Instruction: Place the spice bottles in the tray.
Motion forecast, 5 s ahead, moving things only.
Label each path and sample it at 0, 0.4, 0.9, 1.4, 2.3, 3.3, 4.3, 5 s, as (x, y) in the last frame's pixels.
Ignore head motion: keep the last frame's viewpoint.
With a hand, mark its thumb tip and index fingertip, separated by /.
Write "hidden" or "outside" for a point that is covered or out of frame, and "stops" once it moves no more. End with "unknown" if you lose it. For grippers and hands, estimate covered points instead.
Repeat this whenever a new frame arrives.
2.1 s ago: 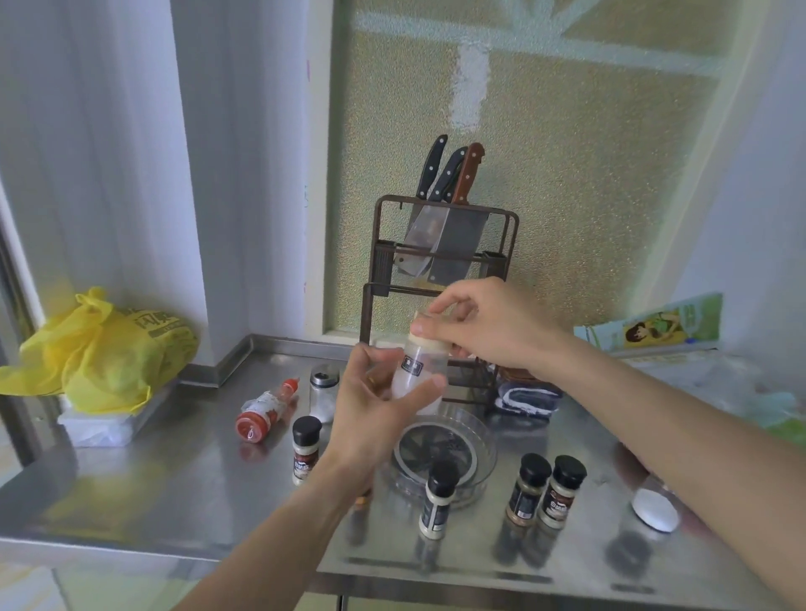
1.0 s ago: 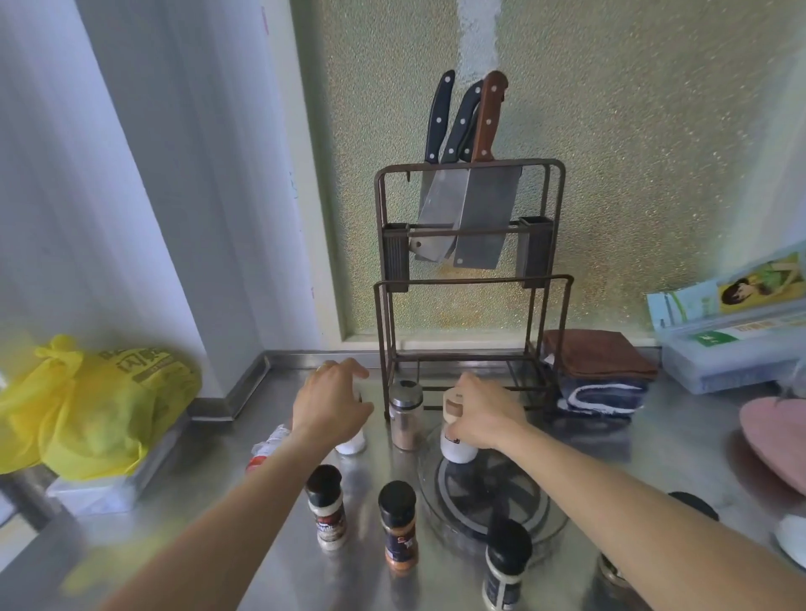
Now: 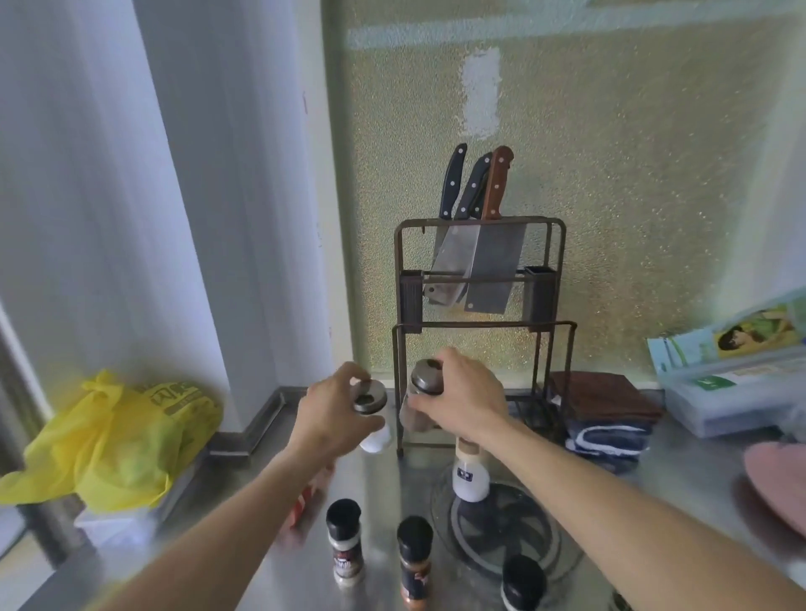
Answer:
metal-lidded glass shaker of white powder: (371, 417) (452, 462) (457, 459) (467, 466) hidden (469, 470) stops
metal-lidded glass shaker of brown powder: (422, 396) (519, 405) (519, 459) (531, 467) (542, 473) stops
squeeze bottle with red nozzle: (306, 500) (306, 500) (306, 500) (306, 500) (304, 485) (448, 433) (465, 470) (465, 470)
left hand: (383, 423)/(369, 382) (459, 460)/(447, 413) (462, 464)/(458, 414) (469, 465)/(463, 421) (314, 482)/(284, 505) (454, 452)/(442, 419) (584, 446)/(569, 404) (802, 556)/outside
right hand: (406, 395)/(434, 366) (500, 406)/(524, 374) (508, 462)/(523, 419) (522, 470)/(538, 419) (401, 458)/(411, 420) (426, 427)/(448, 413) (657, 473)/(662, 429) outside

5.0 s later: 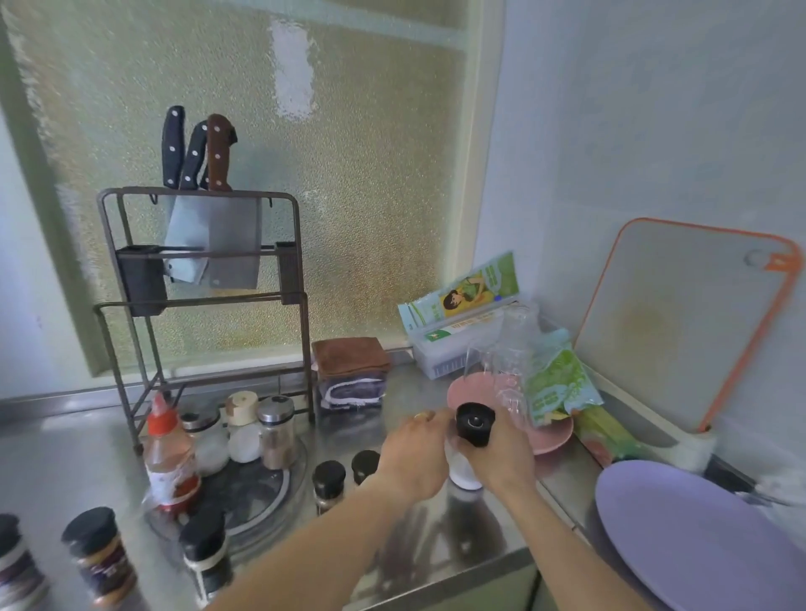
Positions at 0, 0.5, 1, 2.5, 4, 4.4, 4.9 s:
salt grinder with black top: (470, 446) (329, 371) (264, 455) (232, 456) stops
black-capped spice bottle with red label: (13, 564) (13, 564) (13, 564) (93, 468) (157, 499) stops
black-capped bottle of orange spice: (103, 558) (103, 558) (103, 558) (184, 460) (214, 513) stops
black-capped bottle of white spice: (208, 557) (208, 557) (208, 557) (208, 557) (217, 562) (242, 480) (241, 510)
left hand: (430, 445)/(448, 417) (281, 353)/(313, 339) (226, 439)/(258, 426) (83, 464)/(96, 418) (168, 557)/(188, 527) (183, 470)/(235, 433) (205, 479)/(243, 441)
right hand: (452, 435)/(482, 425) (307, 371)/(337, 344) (255, 459)/(284, 434) (145, 456)/(164, 415) (180, 557)/(193, 518) (223, 463)/(233, 436) (261, 467)/(261, 435)

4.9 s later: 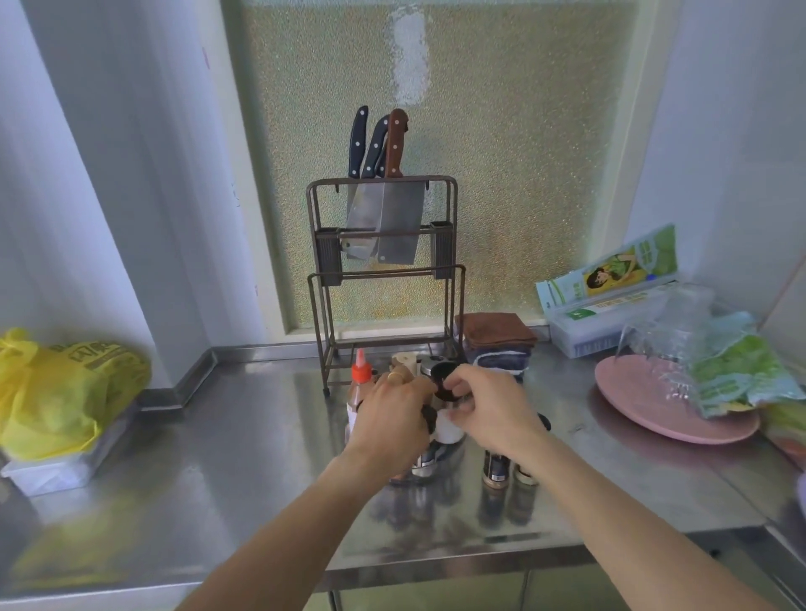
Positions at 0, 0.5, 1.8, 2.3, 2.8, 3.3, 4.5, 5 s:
squeeze bottle with red nozzle: (359, 393) (359, 393) (359, 393) (359, 393) (359, 393) (359, 393) (159, 356) (191, 342)
salt grinder with black top: (446, 406) (446, 406) (446, 406) (446, 406) (446, 406) (446, 406) (186, 340) (226, 322)
black-capped spice bottle with red label: (371, 425) (371, 425) (371, 425) (371, 425) (371, 425) (371, 425) (187, 399) (209, 378)
black-capped bottle of orange spice: (396, 447) (396, 447) (396, 447) (396, 447) (396, 447) (396, 447) (225, 410) (236, 391)
black-capped bottle of white spice: (426, 446) (423, 437) (423, 437) (423, 437) (423, 437) (423, 437) (243, 401) (253, 380)
black-capped spice bottle with dark label: (496, 466) (507, 456) (393, 379) (394, 386) (390, 390) (390, 390) (214, 361) (230, 349)
black-capped spice bottle with red-brown label: (530, 459) (536, 448) (414, 380) (416, 387) (416, 389) (416, 389) (242, 358) (252, 345)
round clear tray: (409, 456) (409, 456) (409, 456) (409, 456) (409, 456) (405, 449) (241, 417) (251, 398)
left hand: (411, 413)/(434, 388) (500, 438)/(503, 415) (397, 386)/(397, 363) (398, 390)/(399, 364) (321, 407)/(315, 392) (357, 427)/(352, 424) (180, 399)/(196, 408) (200, 398)/(214, 392)
right hand: (450, 411)/(446, 385) (533, 438)/(533, 416) (419, 383)/(415, 374) (418, 384)/(418, 366) (472, 409)/(480, 389) (451, 438)/(456, 411) (278, 406)/(271, 395) (282, 380)/(282, 374)

